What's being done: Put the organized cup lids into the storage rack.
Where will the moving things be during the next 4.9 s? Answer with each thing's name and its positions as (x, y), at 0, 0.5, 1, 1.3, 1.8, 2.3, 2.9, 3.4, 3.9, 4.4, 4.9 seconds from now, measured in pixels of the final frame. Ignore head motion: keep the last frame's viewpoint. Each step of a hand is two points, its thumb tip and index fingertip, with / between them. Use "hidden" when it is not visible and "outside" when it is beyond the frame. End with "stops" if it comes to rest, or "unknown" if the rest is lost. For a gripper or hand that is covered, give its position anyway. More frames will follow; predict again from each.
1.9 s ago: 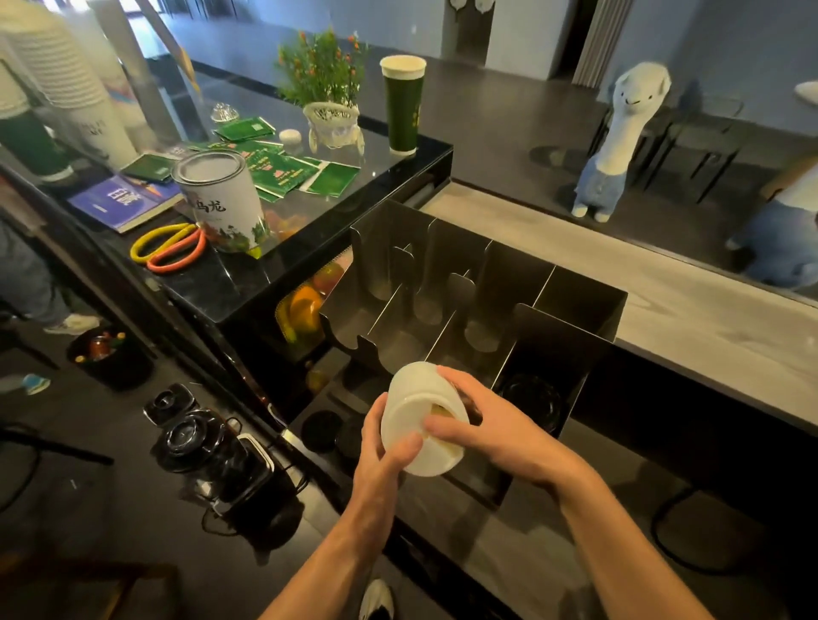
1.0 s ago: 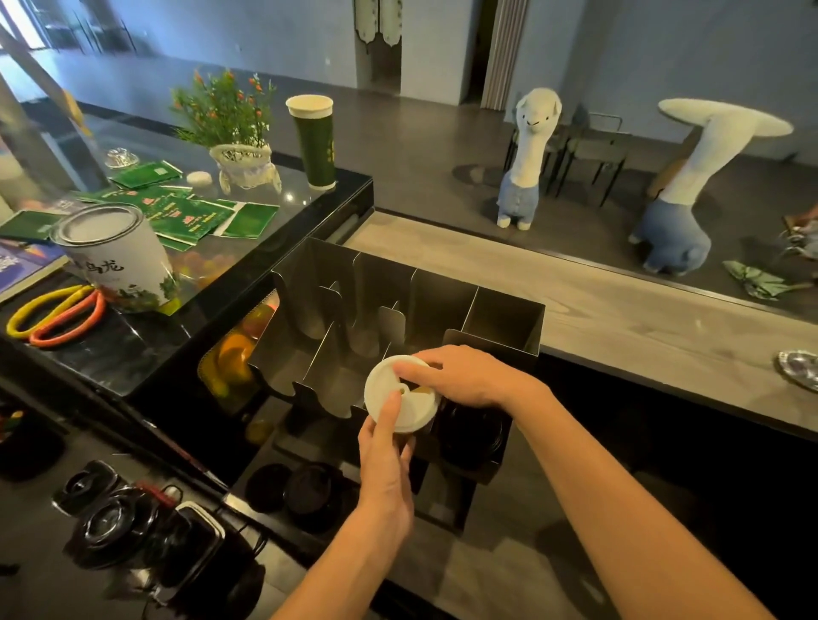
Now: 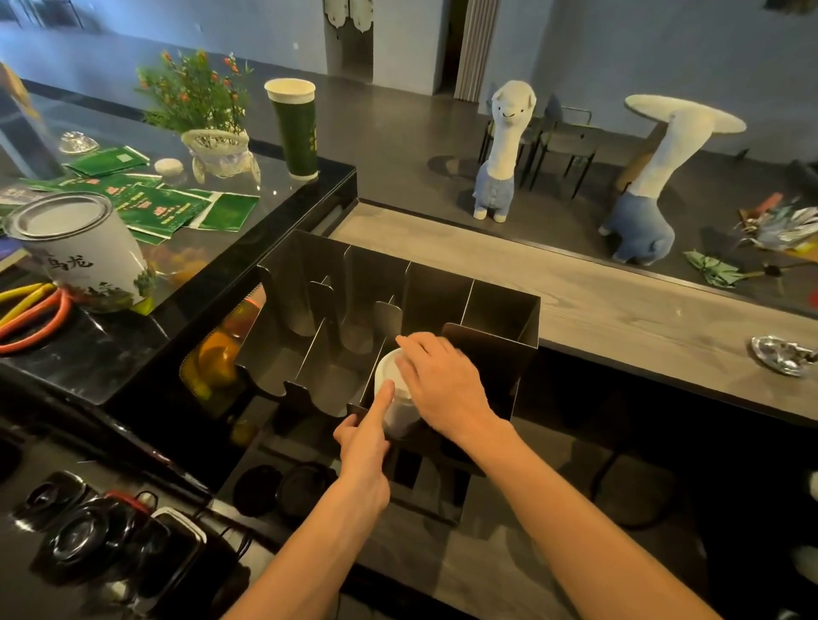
stack of large black cup lids: (304, 493) (304, 493) (302, 490) (303, 499) (300, 510) (300, 515) (304, 516) (306, 483) (305, 411) (331, 363) (337, 363)
left hand: (389, 381)/(356, 403) (285, 465)/(273, 473) (295, 500)/(268, 507) (298, 500)/(300, 496) (288, 517)/(294, 504) (288, 522)/(298, 506) (291, 523)/(298, 505) (289, 496)/(287, 470) (284, 428)/(279, 395) (318, 368)/(306, 374) (325, 366)/(306, 384)
right hand: (400, 356)/(398, 335) (283, 452)/(276, 434) (295, 499)/(311, 449) (301, 503)/(316, 463) (300, 524)/(321, 474) (294, 532)/(321, 479) (295, 532)/(324, 480) (285, 504)/(315, 441) (289, 416)/(314, 350) (314, 348)/(321, 336) (319, 354)/(327, 338)

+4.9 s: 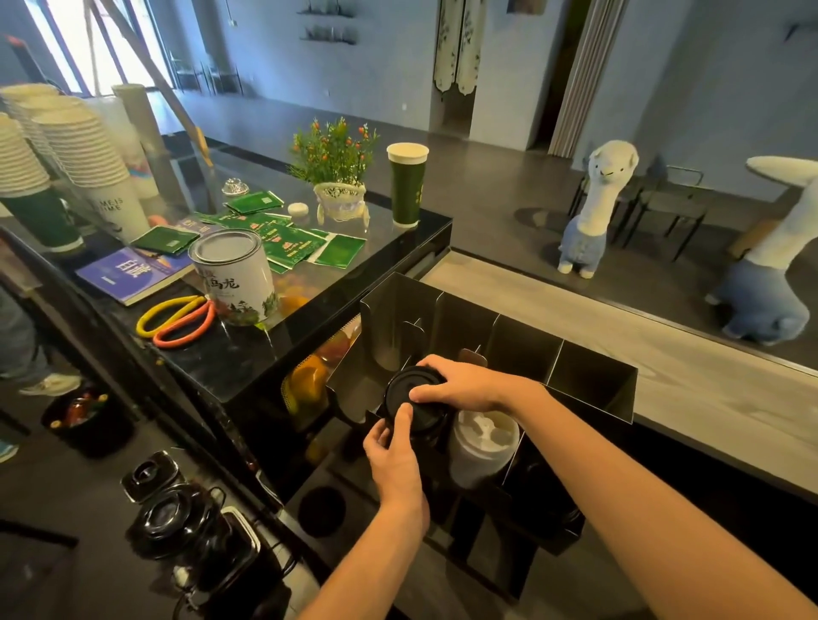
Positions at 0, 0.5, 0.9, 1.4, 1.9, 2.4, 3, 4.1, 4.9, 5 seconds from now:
stack of small black cup lids: (321, 511) (321, 511) (321, 511) (321, 511) (318, 509) (315, 506) (314, 521) (362, 376) (361, 396) (362, 385)
left hand: (407, 402)/(386, 417) (402, 400)/(386, 421) (410, 410)/(380, 430) (412, 405)/(367, 420) (342, 432)/(327, 429) (293, 497)/(293, 494) (297, 499)/(300, 501) (343, 389)/(340, 371) (356, 416)/(356, 385) (356, 411)/(359, 381)
right hand: (404, 391)/(411, 376) (404, 390)/(413, 380) (418, 401)/(419, 381) (421, 389)/(417, 373) (343, 401)/(343, 396) (310, 500)/(313, 467) (310, 523)/(315, 482) (348, 387)/(361, 352) (366, 382)/(362, 375) (367, 363)/(363, 360)

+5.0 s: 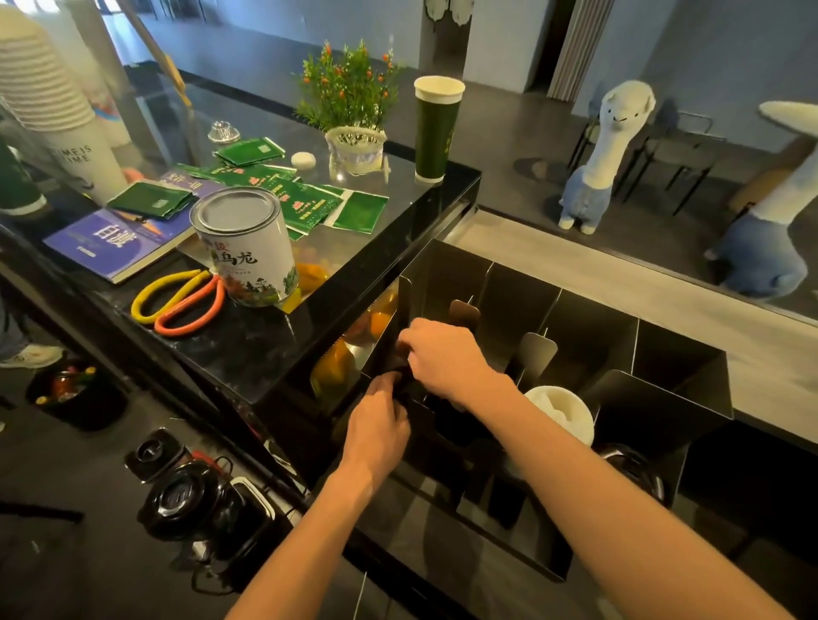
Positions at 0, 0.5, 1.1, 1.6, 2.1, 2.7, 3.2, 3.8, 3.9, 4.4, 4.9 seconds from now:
stack of small black cup lids: (400, 371) (400, 386) (397, 384) (407, 386) stops
left hand: (397, 401)/(397, 366) (400, 414)/(420, 372) (402, 427)/(413, 362) (425, 384)/(442, 354) (503, 403)/(497, 364) (495, 408)/(495, 368) (526, 419)/(529, 375) (576, 460)/(588, 403) (575, 452)/(584, 396) (574, 456)/(574, 402) (543, 420)/(537, 370)
right hand: (410, 349)/(402, 344) (446, 406)/(453, 355) (447, 414)/(455, 360) (465, 401)/(461, 375) (522, 416)/(535, 373) (522, 425)/(531, 382) (577, 429)/(579, 396) (595, 479)/(608, 430) (607, 476)/(622, 429) (613, 486)/(604, 439) (604, 444)/(612, 424)

